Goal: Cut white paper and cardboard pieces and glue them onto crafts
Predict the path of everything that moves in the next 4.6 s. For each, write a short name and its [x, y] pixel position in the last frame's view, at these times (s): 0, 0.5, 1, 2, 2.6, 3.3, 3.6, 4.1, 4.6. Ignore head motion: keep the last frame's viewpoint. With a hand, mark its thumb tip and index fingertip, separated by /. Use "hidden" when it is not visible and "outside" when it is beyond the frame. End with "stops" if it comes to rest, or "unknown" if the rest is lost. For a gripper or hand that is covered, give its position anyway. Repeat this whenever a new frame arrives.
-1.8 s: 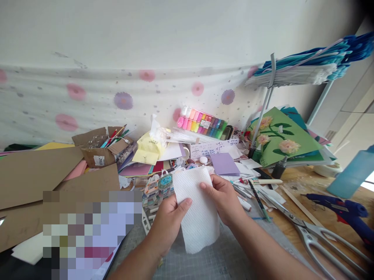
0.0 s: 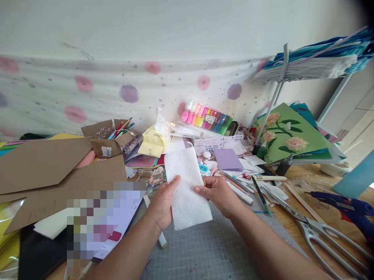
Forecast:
white paper towel: [187, 188] [190, 192] [183, 188] [188, 200] [200, 207] [187, 189] [183, 185] [173, 176] [174, 179]
left hand: [183, 177]/[190, 177] [178, 173]/[187, 168] [174, 171]/[180, 167] [183, 176]/[186, 175] [200, 193]/[202, 191] [182, 178]/[183, 176] [179, 177]/[180, 176] [169, 172]/[168, 170] [175, 174]/[175, 170]
right hand: [194, 188]/[199, 193] [194, 186]/[205, 190] [192, 200]/[200, 206] [196, 191]/[197, 197] [208, 170]/[210, 177] [198, 181]/[203, 190] [194, 189]/[203, 195] [193, 193]/[200, 197] [308, 228]/[300, 215]

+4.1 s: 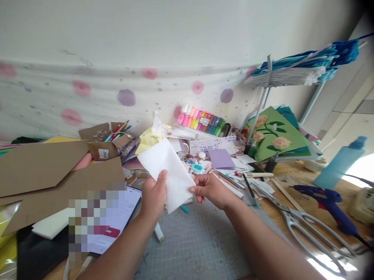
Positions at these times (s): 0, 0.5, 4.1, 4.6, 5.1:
large silver scissors: [289, 213] [285, 212] hidden [212, 255] [209, 253]
left hand: [164, 171]/[164, 170] [170, 173]/[170, 169] [167, 175]/[170, 173] [169, 175]/[172, 174] [170, 175]/[173, 174]
right hand: [186, 188]/[193, 193] [287, 217]/[282, 207] unknown

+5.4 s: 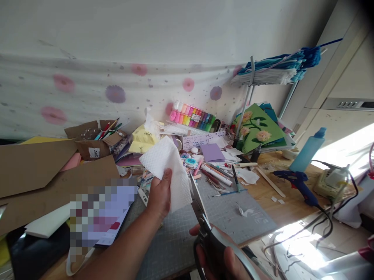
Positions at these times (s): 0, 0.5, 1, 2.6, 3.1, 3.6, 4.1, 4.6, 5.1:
white paper towel: [168, 172] [174, 175] [178, 176] [192, 188] [193, 194] [195, 198] [197, 196] [197, 202] [200, 202]
large silver scissors: [205, 224] [207, 215] [210, 215] [219, 211] [216, 212] [220, 213] [226, 208] [231, 204] [235, 200]
left hand: [171, 167]/[173, 167] [173, 172]/[174, 171] [175, 171]/[176, 166] [190, 184]/[191, 174] [190, 185]/[192, 175] [191, 186]/[194, 181] [192, 187]/[195, 182] [195, 192]/[199, 187] [198, 192]/[201, 188]
right hand: [230, 252]/[192, 236] [223, 241]/[197, 223] [225, 241]/[200, 225] [228, 240]/[200, 218] [237, 250]/[205, 215] [244, 247]/[199, 210] unknown

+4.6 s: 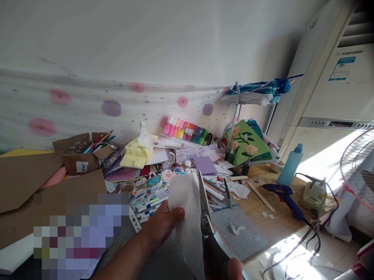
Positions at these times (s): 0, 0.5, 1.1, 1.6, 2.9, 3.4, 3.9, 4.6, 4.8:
white paper towel: [188, 220] [191, 220] [193, 219] [190, 211] [187, 188] [187, 188] [188, 187] [190, 189] [188, 190]
large silver scissors: [218, 221] [222, 217] [261, 204] [259, 210] stops
left hand: [186, 210]/[191, 204] [189, 210]/[192, 205] [191, 207]/[194, 198] [187, 204]/[192, 200] [174, 185]/[179, 191] [172, 186]/[180, 193] [179, 190]/[176, 196] [180, 191]/[179, 201] [181, 192]/[182, 199]

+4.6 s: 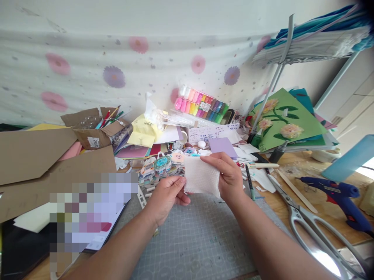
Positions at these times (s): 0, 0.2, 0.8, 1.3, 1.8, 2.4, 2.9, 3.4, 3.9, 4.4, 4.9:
white paper towel: [202, 177] [199, 178] [198, 178] [199, 179] [193, 179] [194, 173] [221, 149] [223, 147] [218, 149] [187, 177] [189, 181]
left hand: [189, 178]/[189, 188] [191, 179]/[191, 186] [190, 181]/[188, 185] [188, 180]/[187, 187] [184, 180]/[181, 181] [184, 176]/[181, 183] [210, 218]/[211, 213] [201, 198]/[206, 185] [216, 195]/[212, 174] [190, 175]/[190, 166] [194, 181]/[192, 174]
right hand: [209, 165]/[199, 160] [207, 168]/[196, 162] [205, 167]/[205, 150] [213, 161]/[208, 153] [198, 174]/[200, 172] [201, 166]/[206, 171] [223, 151]/[223, 149] [231, 147]/[232, 150] [226, 149]/[226, 152] [195, 169]/[200, 173] [197, 166]/[201, 173]

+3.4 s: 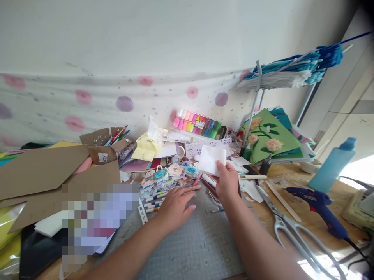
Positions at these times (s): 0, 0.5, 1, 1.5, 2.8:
white paper towel: [212, 160] [207, 162] [180, 186] [182, 190] [169, 180]
large silver scissors: [278, 216] [278, 216] [278, 216] [278, 216] [298, 218]
left hand: [193, 206]/[198, 194] [204, 201]/[202, 184] [182, 184]/[184, 177] [186, 189]/[186, 184] [177, 184]/[175, 187]
right hand: [217, 160]/[219, 162] [212, 162]/[214, 164] [186, 178]/[191, 183] [188, 176]/[192, 183] [292, 228]/[294, 214]

